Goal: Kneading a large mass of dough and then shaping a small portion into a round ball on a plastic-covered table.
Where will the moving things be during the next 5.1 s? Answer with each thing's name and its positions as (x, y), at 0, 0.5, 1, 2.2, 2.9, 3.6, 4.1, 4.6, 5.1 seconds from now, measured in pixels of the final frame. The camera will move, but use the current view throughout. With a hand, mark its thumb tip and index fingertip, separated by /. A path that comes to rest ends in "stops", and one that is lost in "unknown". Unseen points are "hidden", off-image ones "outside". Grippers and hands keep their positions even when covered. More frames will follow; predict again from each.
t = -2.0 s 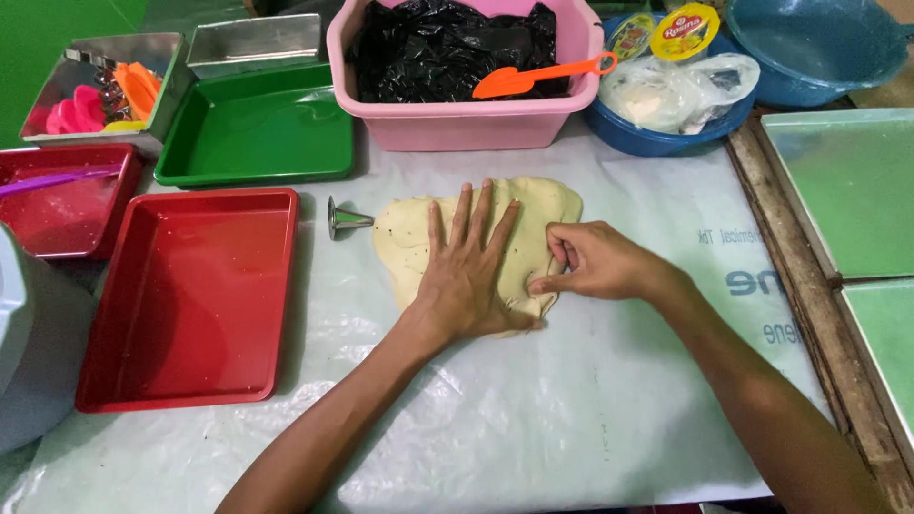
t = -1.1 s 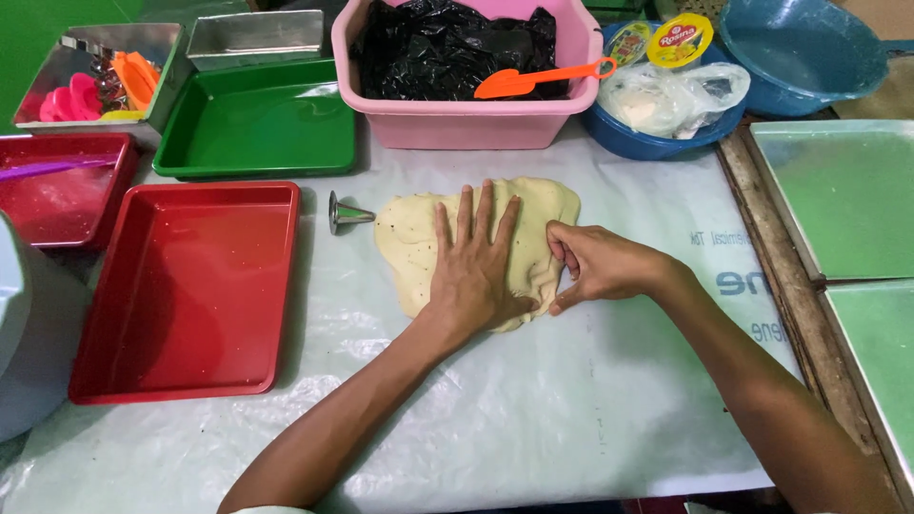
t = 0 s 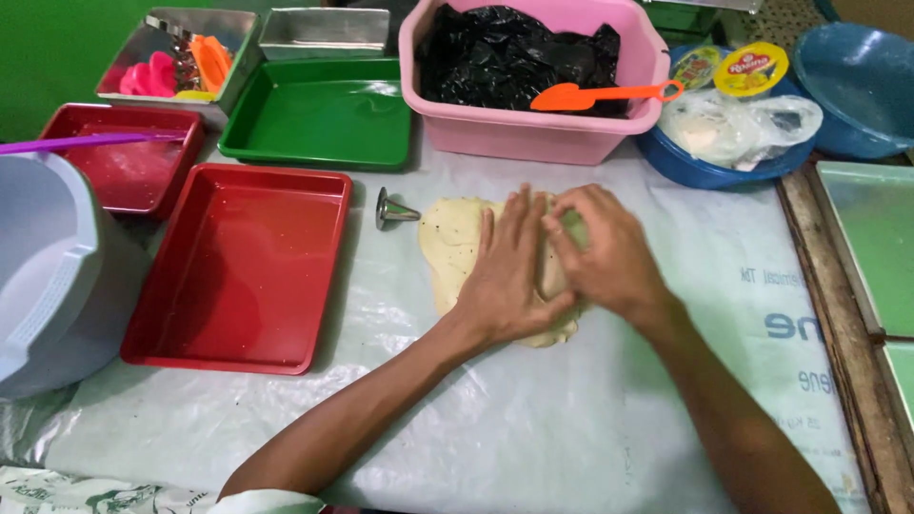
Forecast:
large mass of pale dough: (514, 266) (519, 262) (516, 268) (520, 263) (528, 263) (530, 264) stops
left hand: (590, 287)/(545, 195) (558, 319)/(496, 215) (546, 313)/(502, 220) (439, 215)/(417, 202) (472, 217)/(446, 211) (444, 211)/(456, 211) (463, 209)/(460, 228) (473, 208)/(448, 235) (469, 224)/(439, 220)
right hand: (547, 227)/(556, 222) (480, 227)/(496, 194) (466, 214)/(456, 192) (463, 198)/(465, 207) (458, 194)/(458, 215) (446, 203)/(468, 211) (459, 177)/(473, 208) (471, 169)/(479, 210) (450, 183)/(466, 211)

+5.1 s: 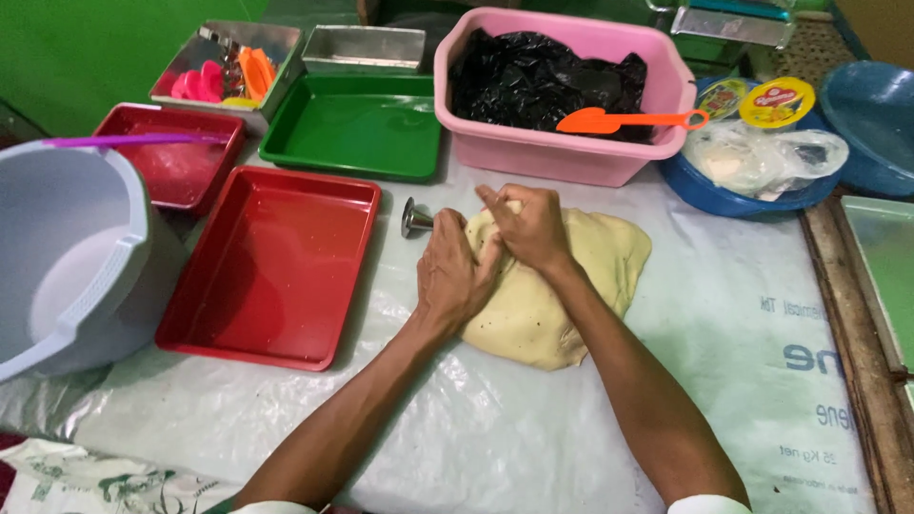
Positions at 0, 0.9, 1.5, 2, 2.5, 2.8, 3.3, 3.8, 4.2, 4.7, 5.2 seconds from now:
left hand: (496, 235)/(467, 230) (520, 255)/(494, 257) (543, 206)/(509, 205) (548, 194)/(509, 224) (546, 205)/(534, 209) (561, 204)/(536, 224) (565, 195)/(547, 220) (594, 205)/(582, 192) (623, 210)/(601, 211) (622, 203)/(600, 231) (644, 237)/(649, 184)
right hand: (480, 195)/(493, 223) (509, 181)/(507, 197) (556, 223)/(559, 200) (565, 212)/(568, 220) (564, 208)/(577, 228) (569, 213)/(581, 233) (613, 190)/(600, 190) (624, 201)/(628, 223) (642, 190)/(646, 216) (641, 204)/(639, 229) (627, 227)/(633, 240)

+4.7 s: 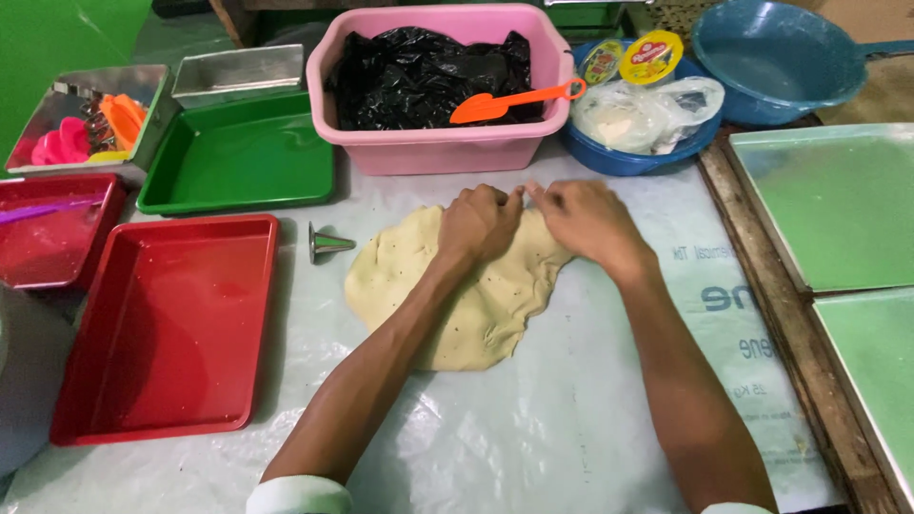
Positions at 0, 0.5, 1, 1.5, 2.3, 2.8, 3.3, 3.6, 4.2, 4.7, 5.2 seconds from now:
small dough ball: hidden hidden hidden (564, 240) (574, 242) (570, 246) (542, 222) (553, 218) (558, 231) (469, 243) (468, 248)
left hand: (523, 194)/(512, 224) (545, 226)/(542, 170) (569, 269)/(544, 221) (595, 275)/(556, 205) (546, 259)/(539, 243) (548, 260)/(548, 238) (550, 261)/(541, 232) (545, 280)/(535, 254) (496, 230)/(493, 191) (498, 225)/(503, 205) (508, 244)/(496, 245)
right hand: (537, 194)/(546, 216) (536, 216)/(546, 226) (547, 190)/(560, 231) (565, 241)/(559, 227) (564, 259)/(568, 242) (563, 262)/(568, 250) (523, 189)/(517, 180) (538, 197)/(530, 144) (572, 156)/(558, 227) (511, 243)/(491, 197) (533, 276)/(545, 254)

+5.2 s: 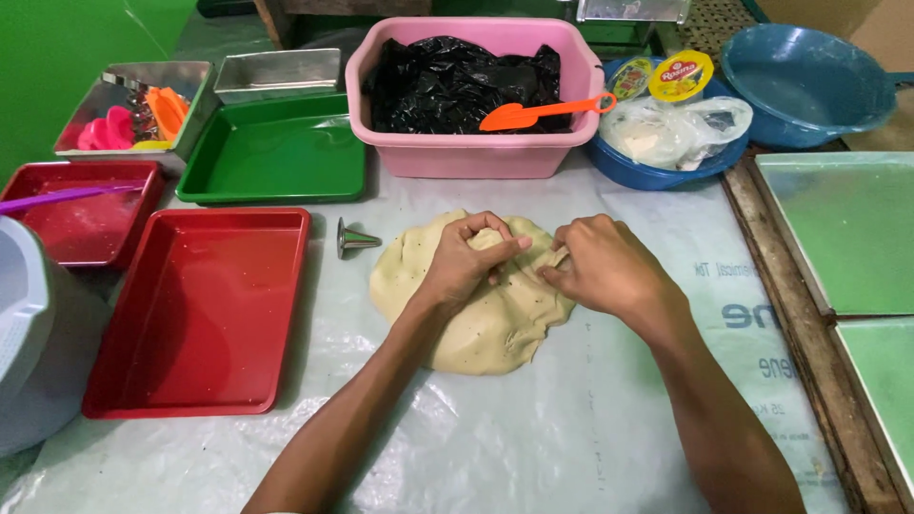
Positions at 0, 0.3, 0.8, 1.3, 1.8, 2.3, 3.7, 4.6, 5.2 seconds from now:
small dough ball: (487, 246) (487, 250) (484, 252) (487, 258) (485, 258) (484, 253) (504, 256) (494, 266) (486, 264)
left hand: (526, 244)/(514, 245) (525, 234)/(507, 252) (499, 212)/(500, 250) (500, 214)/(527, 219) (509, 235)/(517, 235) (518, 240)/(491, 272) (528, 261)/(524, 274) (507, 246)/(513, 219) (489, 233)/(512, 220)
right hand: (548, 275)/(561, 255) (550, 269)/(559, 271) (566, 282)/(586, 290) (524, 265)/(506, 242) (537, 245)/(532, 212) (547, 260)/(539, 241) (522, 260)/(512, 239) (540, 279)/(542, 227) (535, 201)/(545, 190)

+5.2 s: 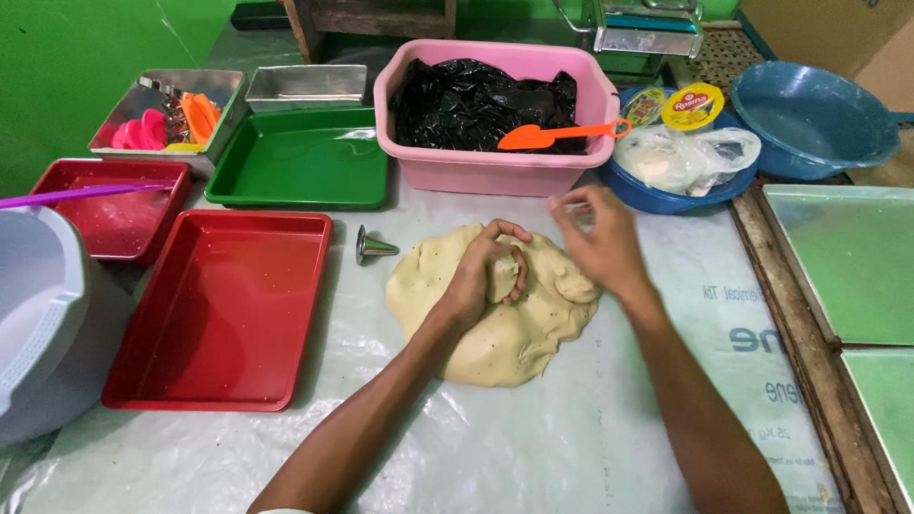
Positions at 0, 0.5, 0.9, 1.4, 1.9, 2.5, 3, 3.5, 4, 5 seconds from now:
small dough ball: (501, 274) (493, 253) (498, 262) (503, 261) (579, 260) (544, 250) (503, 250) (491, 257) (488, 263) (532, 286)
left hand: (506, 244)/(527, 233) (531, 252)/(501, 213) (533, 252)/(525, 273) (505, 233)/(506, 225) (479, 210)/(518, 187) (499, 222)/(514, 200) (537, 233)/(545, 223) (491, 215)/(513, 253) (436, 191)/(496, 174) (499, 254)/(515, 168)
right hand: (550, 216)/(560, 205) (531, 244)/(516, 235) (527, 241)/(532, 246) (527, 242)/(519, 212) (544, 212)/(533, 258) (540, 230)/(525, 221) (520, 227)/(532, 180) (497, 261)/(494, 214) (484, 258)/(475, 228) (578, 238)/(538, 181)

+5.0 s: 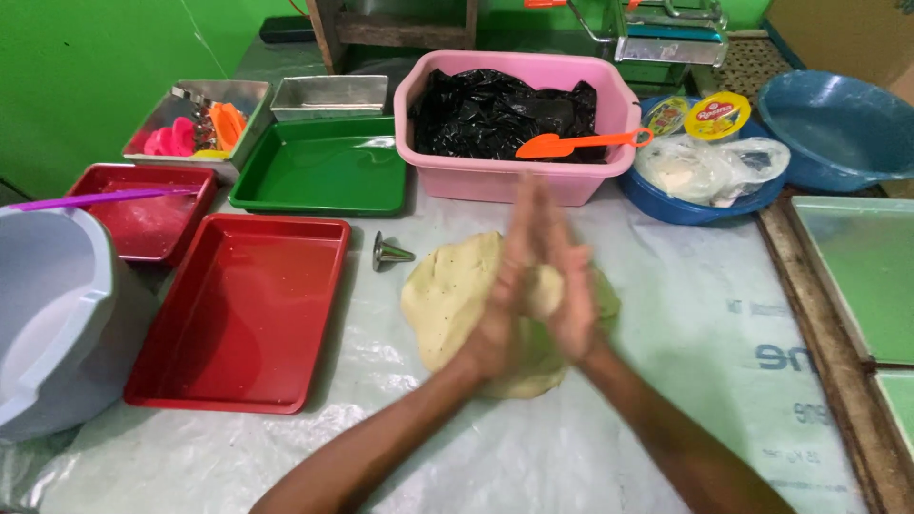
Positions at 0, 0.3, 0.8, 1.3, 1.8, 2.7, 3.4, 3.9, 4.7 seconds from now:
small dough ball: (543, 291) (516, 289) (484, 290) (507, 287) (591, 299) (499, 277) (523, 279) (526, 282) (533, 245)
left hand: (511, 256)/(527, 174) (484, 267)/(468, 181) (434, 222)/(431, 168) (471, 256)/(461, 136) (604, 369)/(587, 221) (467, 212)/(447, 153) (514, 235)/(469, 164) (502, 269)/(501, 158) (546, 239)/(507, 187)
right hand: (589, 244)/(550, 188) (532, 302)/(522, 190) (482, 307)/(483, 223) (540, 267)/(492, 235) (644, 224)/(582, 184) (537, 276)/(504, 222) (573, 272)/(517, 215) (539, 258)/(519, 216) (527, 271)/(529, 204)

